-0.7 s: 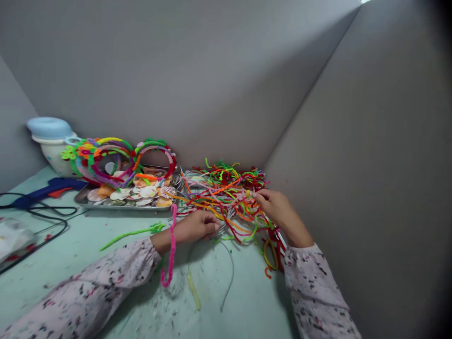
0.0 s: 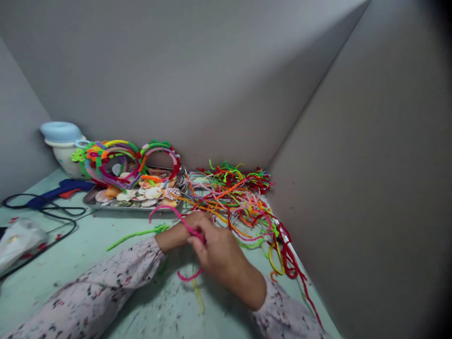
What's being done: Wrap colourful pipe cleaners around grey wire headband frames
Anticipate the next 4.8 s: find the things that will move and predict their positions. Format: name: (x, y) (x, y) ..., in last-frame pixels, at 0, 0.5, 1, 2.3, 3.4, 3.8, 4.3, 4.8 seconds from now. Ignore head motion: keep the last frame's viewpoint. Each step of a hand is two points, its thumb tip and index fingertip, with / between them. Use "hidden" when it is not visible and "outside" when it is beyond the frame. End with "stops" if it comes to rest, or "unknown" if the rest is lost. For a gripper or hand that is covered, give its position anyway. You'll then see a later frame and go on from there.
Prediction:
bunch of colourful pipe cleaners: (194, 233) (211, 223) (203, 210) (186, 257) (185, 246) (200, 243) (176, 237) (187, 240)
left hand: (215, 229)/(211, 232) (188, 178)/(192, 179) (166, 167)/(166, 173) (203, 187)/(205, 192) (199, 181)/(201, 186) (199, 185)/(199, 188) (174, 167)/(179, 169) (197, 187)/(204, 192)
right hand: (195, 238)/(196, 231) (209, 233)/(215, 243) (231, 226)/(237, 241) (246, 191)/(242, 182) unknown

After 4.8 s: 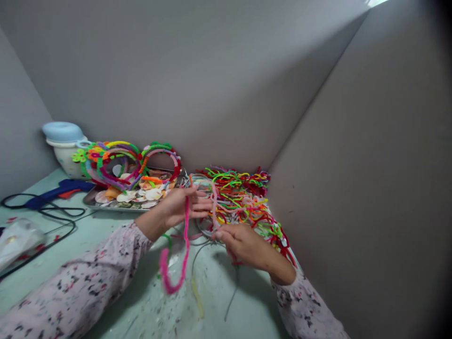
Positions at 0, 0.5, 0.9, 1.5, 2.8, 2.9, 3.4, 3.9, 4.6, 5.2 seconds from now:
bunch of colourful pipe cleaners: (186, 240) (195, 217) (141, 236) (195, 248) (198, 214) (198, 213) (199, 210) (181, 194) (207, 234) (201, 209)
left hand: (196, 186)/(204, 191) (176, 167)/(178, 170) (173, 167)/(181, 166) (196, 186)/(199, 190) (199, 184)/(198, 185) (196, 181)/(195, 183) (185, 172)/(188, 174) (152, 150)/(153, 155) (217, 196)/(214, 199) (188, 166)/(191, 173)
right hand: (217, 234)/(218, 250) (209, 260)/(207, 273) (219, 231)/(229, 248) (215, 208)/(220, 205) (216, 209)/(220, 217) (217, 209)/(222, 218) (220, 211)/(229, 221) (244, 195)/(244, 203) (217, 200)/(218, 212) (234, 202)/(232, 205)

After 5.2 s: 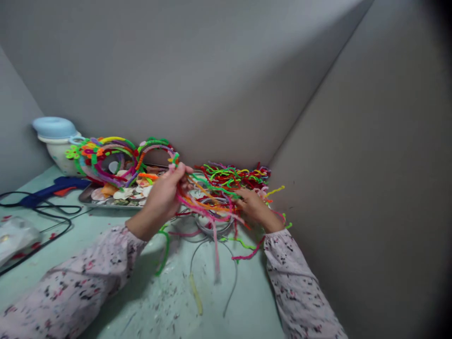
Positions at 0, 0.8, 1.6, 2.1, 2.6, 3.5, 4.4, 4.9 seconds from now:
bunch of colourful pipe cleaners: (199, 207) (197, 241) (203, 237) (197, 211) (179, 221) (193, 221) (195, 226) (198, 251)
left hand: (185, 164)/(189, 171) (211, 189)/(196, 196) (203, 185)/(208, 184) (186, 172)/(188, 175) (180, 169)/(179, 169) (185, 180)/(187, 182) (199, 175)/(200, 174) (226, 204)/(216, 208)
right hand: (232, 200)/(230, 203) (230, 199)/(229, 202) (214, 206)/(218, 217) (220, 210)/(227, 222) (235, 198)/(233, 208) (226, 195)/(222, 198) (256, 179)/(241, 186) (214, 191)/(203, 186)

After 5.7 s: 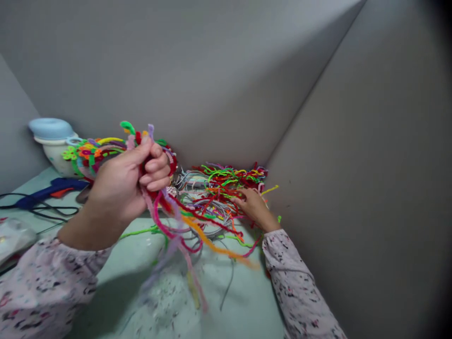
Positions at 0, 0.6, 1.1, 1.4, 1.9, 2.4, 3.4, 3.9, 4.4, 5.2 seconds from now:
bunch of colourful pipe cleaners: (169, 212) (200, 245) (200, 242) (180, 221) (191, 242) (199, 250) (186, 218) (173, 198) (177, 201) (182, 204)
left hand: (157, 141)/(159, 155) (207, 185)/(202, 190) (203, 185)/(205, 189) (179, 170)/(178, 173) (207, 184)/(202, 190) (218, 198)/(209, 203) (191, 168)/(194, 171) (164, 150)/(170, 150) (168, 153)/(174, 154) (175, 160)/(177, 160)
right hand: (236, 197)/(236, 192) (210, 211)/(211, 219) (204, 214)/(210, 227) (222, 221)/(225, 233) (255, 189)/(257, 195) (213, 205)/(217, 215) (235, 204)/(230, 205) (256, 201)/(245, 200) (231, 205)/(230, 194) (259, 178)/(254, 184)

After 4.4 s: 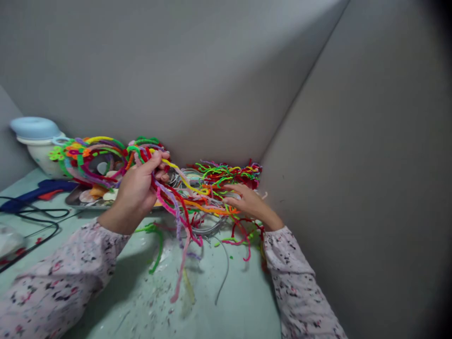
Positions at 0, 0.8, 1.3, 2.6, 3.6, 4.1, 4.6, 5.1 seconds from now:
bunch of colourful pipe cleaners: (172, 200) (176, 202) (181, 208) (174, 193) (160, 193) (189, 224) (185, 203) (165, 192)
left hand: (162, 154)/(167, 155) (169, 160)/(171, 160) (178, 166)/(180, 168) (160, 150)/(162, 154) (145, 146)/(144, 149) (203, 179)/(197, 182) (177, 158)/(179, 166) (139, 143)/(145, 148)
right hand: (224, 202)/(223, 192) (249, 175)/(245, 181) (251, 172)/(247, 175) (223, 191)/(221, 196) (244, 177)/(234, 184) (219, 184)/(217, 186) (217, 192)/(214, 202) (227, 199)/(225, 204)

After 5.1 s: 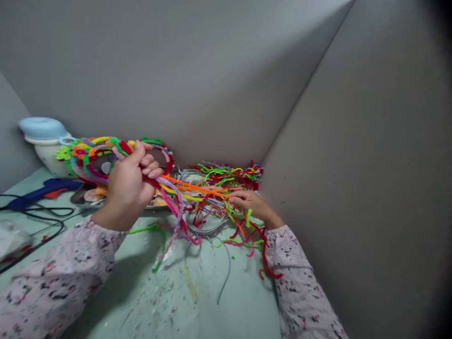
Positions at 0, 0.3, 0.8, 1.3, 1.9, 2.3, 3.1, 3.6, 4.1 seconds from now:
bunch of colourful pipe cleaners: (167, 191) (158, 185) (132, 169) (184, 230) (196, 230) (188, 208) (169, 211) (169, 220) (177, 228)
lime green pipe cleaner: hidden hidden (233, 193) (227, 183) (206, 197) (204, 191) (195, 203) (193, 209) (230, 203)
left hand: (142, 142)/(148, 147) (128, 135)/(136, 140) (92, 121)/(99, 125) (196, 182)/(200, 182) (202, 181)/(197, 187) (182, 163)/(182, 166) (175, 158)/(173, 160) (183, 165)/(182, 168) (197, 180)/(200, 186)
right hand: (230, 199)/(228, 205) (237, 201)/(236, 207) (247, 192)/(245, 195) (236, 182)/(233, 180) (215, 203)/(209, 201) (220, 202)/(222, 212) (225, 204)/(219, 204) (210, 232)/(200, 221) (229, 196)/(229, 200)

